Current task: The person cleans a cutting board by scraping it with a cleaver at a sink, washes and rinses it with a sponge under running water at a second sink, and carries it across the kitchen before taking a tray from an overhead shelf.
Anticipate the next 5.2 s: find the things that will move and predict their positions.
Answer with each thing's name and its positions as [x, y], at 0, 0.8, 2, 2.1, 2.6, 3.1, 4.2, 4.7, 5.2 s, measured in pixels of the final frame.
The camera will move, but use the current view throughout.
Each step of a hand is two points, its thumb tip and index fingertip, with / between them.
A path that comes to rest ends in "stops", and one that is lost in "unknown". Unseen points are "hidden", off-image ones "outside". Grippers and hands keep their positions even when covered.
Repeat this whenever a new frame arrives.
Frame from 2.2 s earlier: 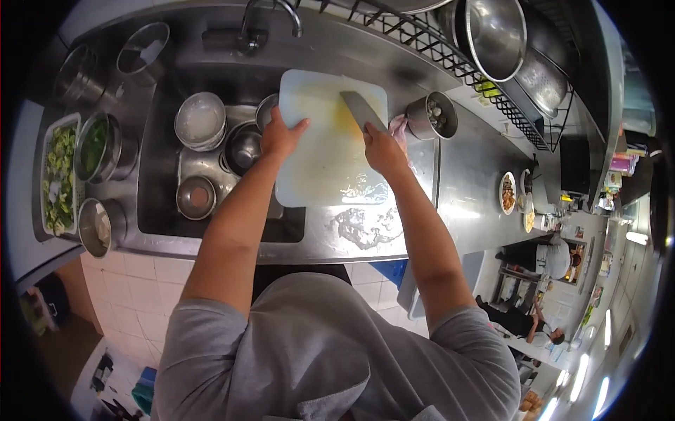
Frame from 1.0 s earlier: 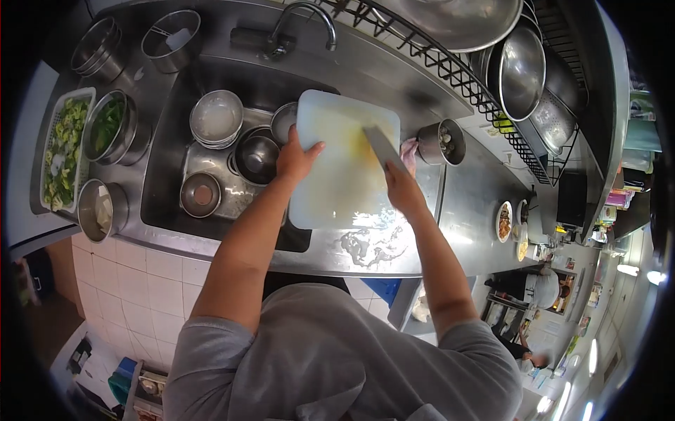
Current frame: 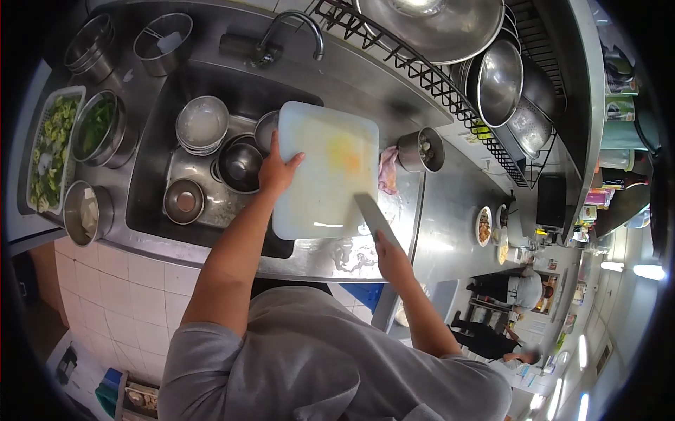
steel cleaver: [374, 219] [376, 229] [375, 225] [375, 220] [372, 205] [363, 137] [347, 189] [361, 227] [340, 138]
right hand: [379, 239]/[380, 228] [381, 249]/[382, 237] [380, 249]/[381, 235] [380, 243]/[381, 230] [374, 231]/[376, 218] [364, 165]/[365, 155] [349, 216]/[352, 199] [365, 251]/[366, 234] [342, 169]/[345, 155]

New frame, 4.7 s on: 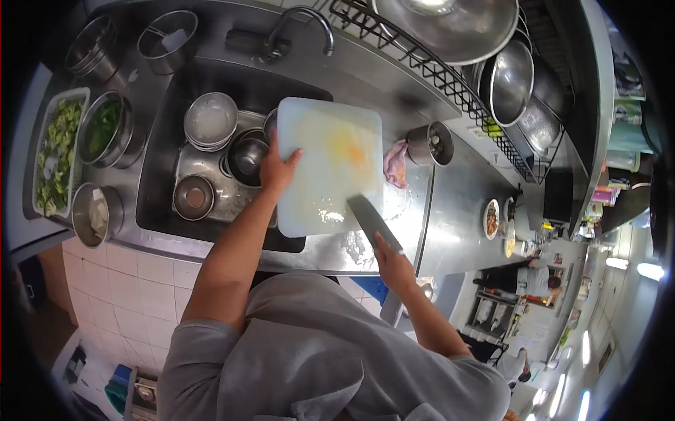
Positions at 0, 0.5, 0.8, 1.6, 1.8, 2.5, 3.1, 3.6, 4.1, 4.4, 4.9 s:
steel cleaver: [372, 221] [351, 134] [380, 232] [364, 216] [343, 138] [336, 141] [346, 202] [357, 211] [318, 130] [345, 225] [313, 130]
left hand: [301, 149]/[274, 127] [310, 152]/[280, 133] [307, 151]/[279, 135] [296, 145]/[282, 133] [296, 145]/[282, 133] [290, 147]/[296, 147] [290, 150]/[299, 148] [290, 150]/[301, 155] [292, 164]/[300, 167] [293, 169]/[302, 173] [293, 171]/[302, 178]
right hand: [376, 246]/[377, 228] [353, 164]/[356, 150] [385, 256]/[385, 239] [370, 244]/[370, 226] [344, 167]/[346, 151] [341, 173]/[342, 156] [356, 229]/[355, 211] [365, 238]/[365, 221] [322, 163]/[325, 147] [352, 253]/[352, 233] [318, 162]/[320, 145]

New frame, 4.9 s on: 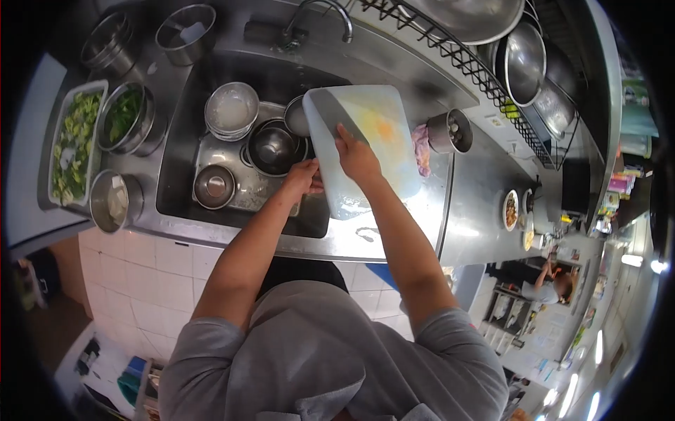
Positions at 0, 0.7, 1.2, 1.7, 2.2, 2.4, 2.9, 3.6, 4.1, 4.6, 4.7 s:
steel cleaver: [335, 115] [384, 112] [392, 166] [406, 199] [373, 140] [409, 195] [375, 147] [382, 164] [386, 131] [363, 123] [361, 114]
left hand: [316, 156]/[324, 164] [330, 113]/[308, 96] [316, 130]/[293, 117] [312, 145]/[287, 132] [306, 154]/[286, 143] [306, 157]/[286, 148] [307, 160]/[289, 146] stops
right hand: [341, 146]/[343, 130] [383, 139]/[386, 127] [395, 189]/[395, 175] [409, 221]/[407, 205] [378, 171]/[379, 155] [410, 218]/[410, 199] [378, 177]/[379, 158] [384, 193]/[387, 174] [386, 158]/[389, 147] [365, 151]/[368, 135] [359, 135]/[363, 124]

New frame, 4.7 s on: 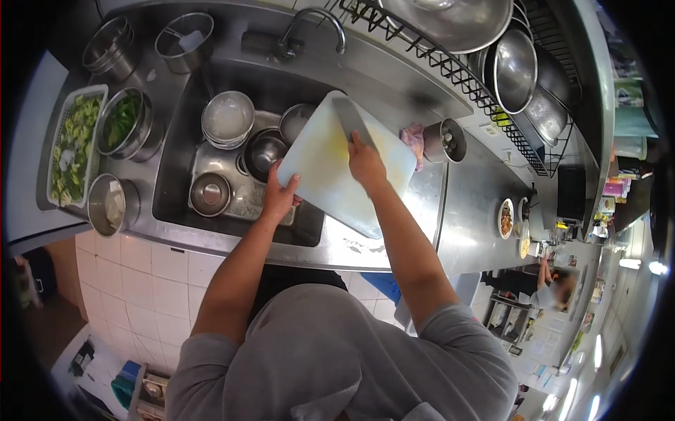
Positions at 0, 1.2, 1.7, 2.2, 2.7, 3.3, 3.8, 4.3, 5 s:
steel cleaver: [353, 124] [341, 117] [354, 125] [382, 152] [346, 107] [298, 71] [374, 116] [360, 122] [318, 70]
left hand: [297, 174]/[284, 160] [282, 172]/[283, 163] [284, 172]/[287, 169] [310, 57]/[302, 37] [294, 70]/[290, 62] [309, 70]/[316, 70] [333, 71]/[337, 72] [329, 61]/[332, 59] [262, 121]/[263, 127]
right hand: [351, 145]/[356, 134] [327, 144]/[337, 128] [343, 152]/[353, 136] [379, 177]/[385, 172] [361, 114]/[358, 125] [337, 85]/[335, 73] [385, 146]/[389, 131] [372, 150]/[374, 138] [335, 69]/[337, 77]

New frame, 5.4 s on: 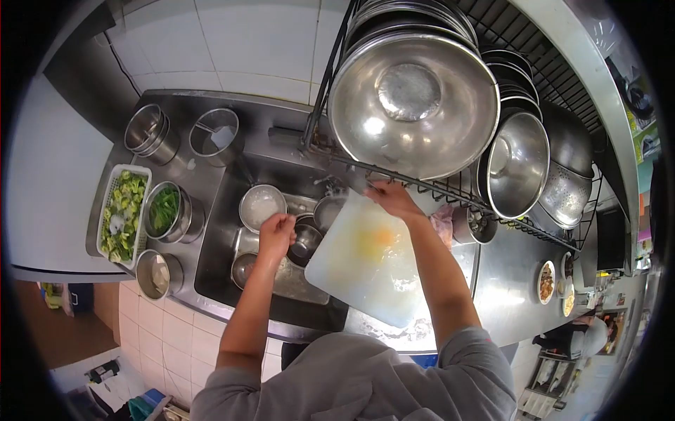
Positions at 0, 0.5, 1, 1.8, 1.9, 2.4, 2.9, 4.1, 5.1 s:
white plastic cutting board: [370, 258] [370, 258] [370, 258] [378, 261] [376, 267] [313, 303] [293, 347] [319, 343] [317, 347]
steel cleaver: [347, 177] [437, 271] [416, 279] [414, 284] [415, 290] [358, 349] [325, 374] [333, 353] [341, 345]
left hand: [294, 217]/[295, 221] [329, 169]/[322, 155] [325, 174]/[319, 154] [347, 231]/[348, 233] [341, 241]/[343, 240] [266, 311]/[269, 297] [271, 379]/[270, 365] [283, 376]/[281, 364] [286, 370]/[275, 355]
right hand: [368, 192]/[373, 198] [440, 303]/[443, 292] [417, 315]/[423, 302] [407, 321]/[417, 307] [408, 328]/[417, 314] [362, 382]/[369, 368] [332, 395]/[334, 381] [328, 372]/[335, 356] [337, 367]/[344, 350]

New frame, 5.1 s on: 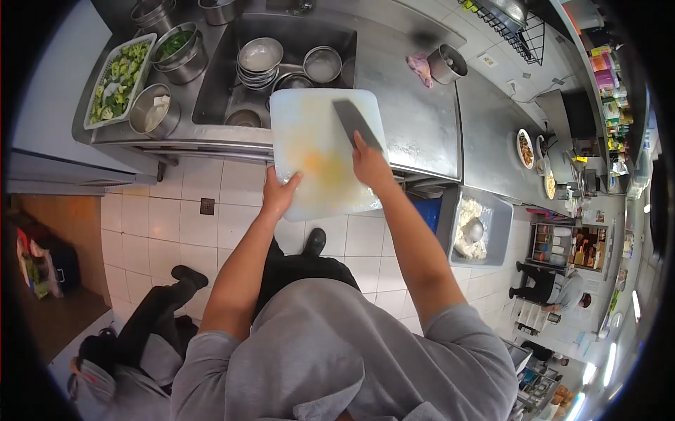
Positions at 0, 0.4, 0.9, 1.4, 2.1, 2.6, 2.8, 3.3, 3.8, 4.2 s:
steel cleaver: [356, 126] [382, 184] [377, 191] [368, 108] [333, 105] [352, 191] [319, 111] [352, 210] [324, 146] [306, 150]
left hand: [300, 174]/[284, 165] [298, 174]/[280, 158] [293, 176]/[266, 156] [291, 176]/[265, 156] [296, 169]/[270, 152] [294, 167]/[271, 151] [294, 167]/[273, 152] [281, 164]/[292, 169] [282, 181]/[294, 182] [283, 179]/[296, 177]
right hand: [356, 156]/[359, 137] [382, 216]/[384, 195] [377, 224]/[382, 200] [367, 134]/[370, 117] [336, 136]/[337, 117] [358, 226]/[357, 202] [324, 143]/[324, 125] [359, 243]/[358, 219] [330, 180]/[331, 158] [310, 181]/[312, 158]

